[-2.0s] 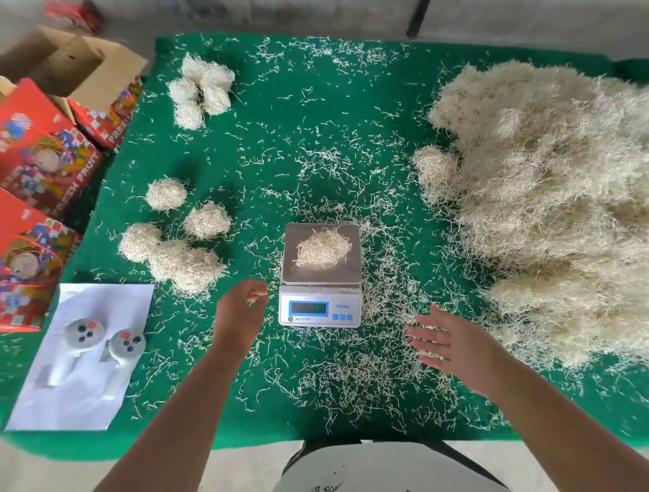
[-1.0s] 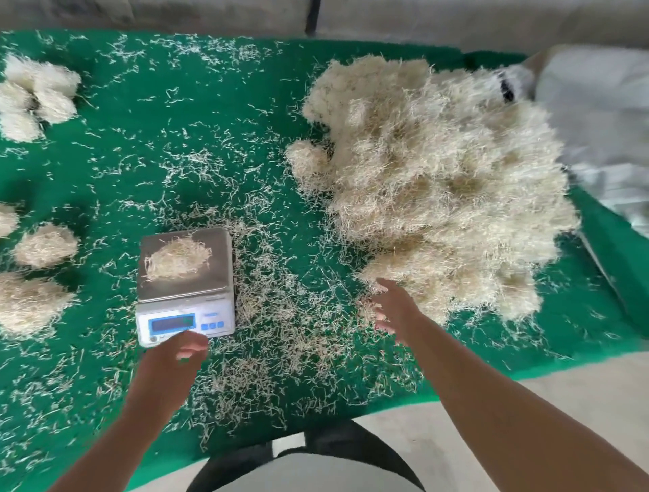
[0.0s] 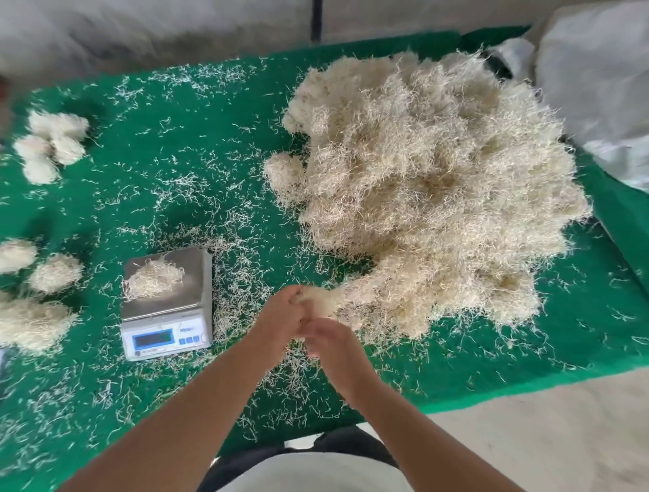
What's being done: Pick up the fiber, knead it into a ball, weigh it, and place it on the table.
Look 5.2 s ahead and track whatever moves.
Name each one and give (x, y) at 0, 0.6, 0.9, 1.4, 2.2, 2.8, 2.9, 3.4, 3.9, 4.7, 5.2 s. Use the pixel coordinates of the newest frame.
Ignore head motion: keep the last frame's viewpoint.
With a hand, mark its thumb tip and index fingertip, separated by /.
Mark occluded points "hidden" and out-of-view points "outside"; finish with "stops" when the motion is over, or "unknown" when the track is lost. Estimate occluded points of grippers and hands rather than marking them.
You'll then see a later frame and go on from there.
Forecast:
ball of pale shredded fiber: (153, 279) (153, 279) (153, 279) (153, 279) (153, 279) (153, 277) (167, 272) (180, 283) (215, 274) (144, 317) (146, 248)
small tuft of pale fiber: (320, 300) (244, 322) (115, 325) (140, 264) (126, 261) hidden hidden hidden hidden hidden hidden
left hand: (311, 302)/(308, 287) (214, 321)/(215, 330) (89, 331)/(107, 328) (124, 271)/(116, 249) (83, 269)/(104, 258) (148, 271)/(142, 230) (162, 295)/(161, 243) (164, 302)/(168, 279) (208, 281)/(206, 282) (133, 318)/(136, 329) (141, 258)/(152, 236)
right hand: (308, 335)/(301, 329) (302, 282)/(304, 277) (307, 288)/(319, 302) (243, 309)/(284, 301) (191, 302)/(226, 291) (218, 326)/(246, 317) (225, 328)/(252, 319) (168, 278)/(188, 276) (223, 272)/(216, 273) (354, 268)/(362, 270) (139, 242)/(119, 252)

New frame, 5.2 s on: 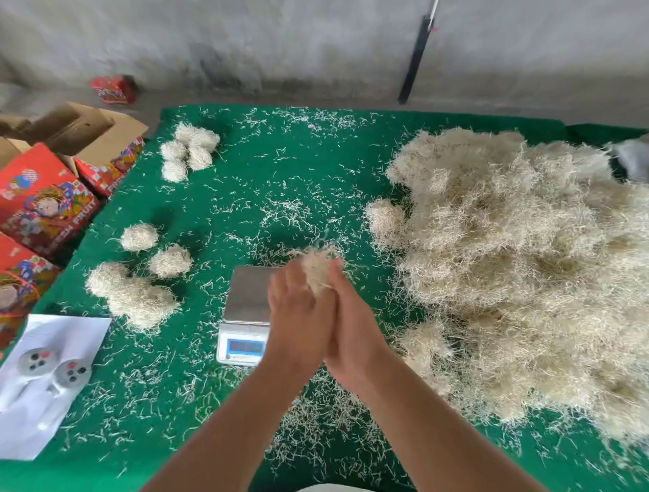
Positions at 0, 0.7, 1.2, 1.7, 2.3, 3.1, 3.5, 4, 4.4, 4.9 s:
ball of pale shredded fiber: (316, 270) (251, 277) (250, 291) (250, 291) (250, 291) (272, 314) (311, 382) (368, 391) (418, 349) (352, 360)
left hand: (331, 281)/(331, 261) (248, 281)/(247, 265) (235, 284)/(229, 286) (184, 308)/(188, 300) (202, 299)/(206, 294) (267, 320)/(273, 313) (313, 364)/(320, 360) (375, 379)/(379, 334) (413, 357)/(414, 331) (360, 353)/(371, 351)
right hand: (332, 266)/(297, 268) (231, 241)/(244, 260) (282, 314)/(288, 301) (281, 327)/(283, 319) (298, 335)/(297, 326) (373, 401)/(372, 397) (397, 373)/(391, 364) (421, 358)/(406, 342) (435, 373)/(443, 330) (467, 335)/(463, 347)

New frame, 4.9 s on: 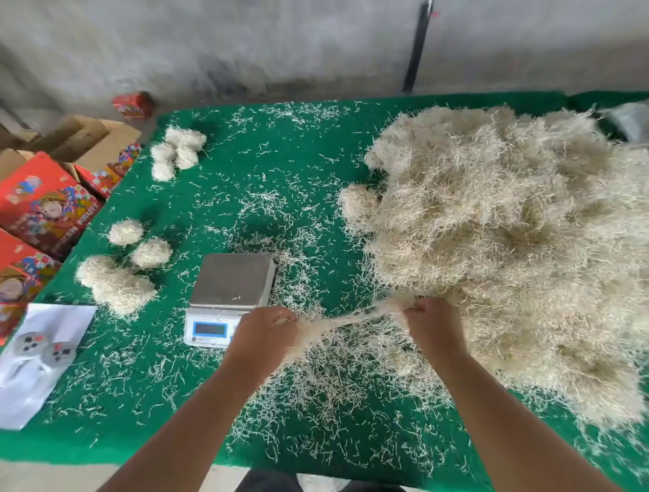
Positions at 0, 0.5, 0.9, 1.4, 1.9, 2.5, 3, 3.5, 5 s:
ball of pale shredded fiber: (296, 337) (241, 338) (288, 243) (277, 245) (212, 275) (285, 294) stops
left hand: (288, 326)/(300, 323) (250, 300)/(245, 318) (263, 228)/(299, 242) (245, 211)/(283, 229) (187, 251)/(196, 255) (179, 289)/(191, 259) (165, 297)/(174, 278) (289, 336)/(317, 287) (146, 302)/(155, 279)
right hand: (416, 311)/(410, 323) (325, 271)/(348, 245) (281, 227)/(257, 252) (253, 202)/(256, 227) (240, 314)/(269, 302) (205, 322)/(227, 316) (230, 333)/(251, 314) (304, 394)/(300, 377) (230, 347)/(238, 342)

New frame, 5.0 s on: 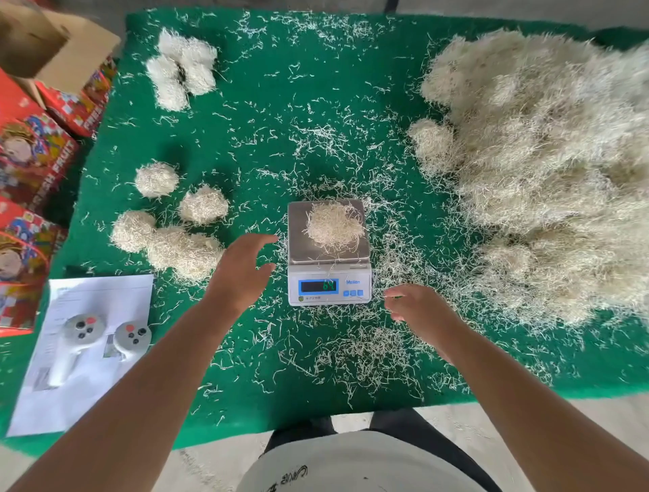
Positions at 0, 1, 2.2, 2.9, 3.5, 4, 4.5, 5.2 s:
ball of pale shredded fiber: (335, 226) (347, 237) (447, 289) (439, 270) (324, 220) (322, 223) (322, 223) (337, 233)
left hand: (271, 263)/(273, 235) (345, 265)/(353, 219) (440, 273)/(442, 247) (457, 279)/(438, 240) (324, 240)/(315, 206) (276, 252)/(277, 234) (292, 253)/(288, 231) (344, 253)/(341, 214)
right hand: (388, 302)/(384, 296) (426, 342)/(431, 329) (551, 216)/(579, 196) (429, 231)/(407, 259) (393, 262)/(379, 276) (375, 271)/(367, 278) (393, 284)/(385, 288) (433, 318)/(422, 317)

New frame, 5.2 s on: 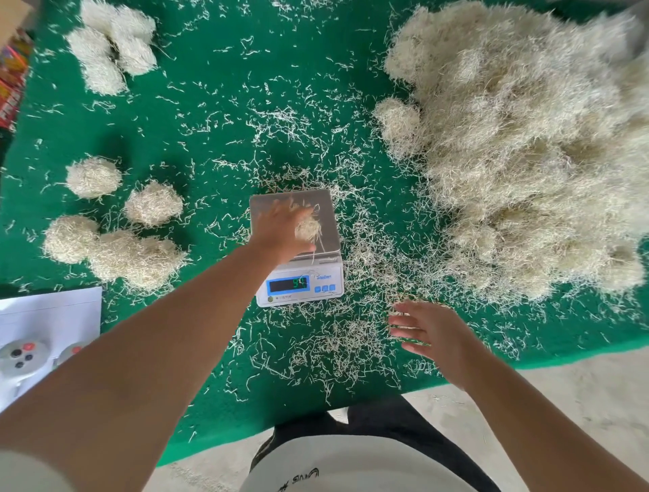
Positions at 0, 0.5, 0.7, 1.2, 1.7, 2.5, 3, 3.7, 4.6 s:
ball of pale shredded fiber: (305, 227) (352, 317) (394, 291) (499, 242) (525, 226) (498, 202) (550, 143) (302, 212) (300, 217)
left hand: (313, 248)/(308, 207) (350, 325)/(354, 304) (394, 283)/(396, 270) (504, 265)/(504, 216) (526, 223)/(535, 224) (543, 154)/(498, 175) (582, 92)/(647, 103) (297, 170)/(306, 191) (268, 234)/(261, 198)
right hand: (407, 311)/(396, 311) (436, 279)/(431, 280) (469, 261)/(470, 226) (508, 243)/(503, 229) (534, 227)/(529, 230) (543, 188)/(553, 163) (571, 88)/(535, 150) (321, 221)/(333, 178) (349, 238)/(348, 217)

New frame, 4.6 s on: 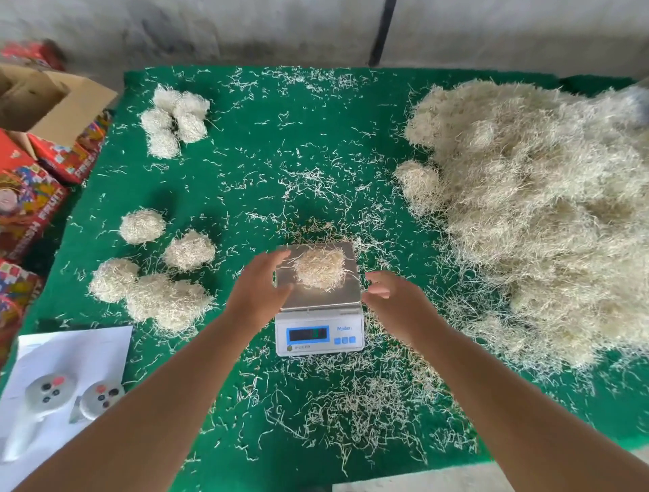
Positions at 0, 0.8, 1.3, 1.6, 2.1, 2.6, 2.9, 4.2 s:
ball of pale shredded fiber: (320, 268) (320, 268) (320, 268) (337, 281) (430, 209) outside (572, 85) outside
left hand: (291, 285)/(287, 251) (282, 356)/(285, 335) (347, 302)/(320, 237) (348, 292)/(343, 271) (435, 150)/(450, 154) outside outside/(633, 34) outside
right hand: (369, 292)/(368, 271) (409, 348)/(396, 319) (395, 323)/(387, 301) (393, 303)/(389, 284) (494, 132)/(439, 115) outside outside/(517, 32) outside

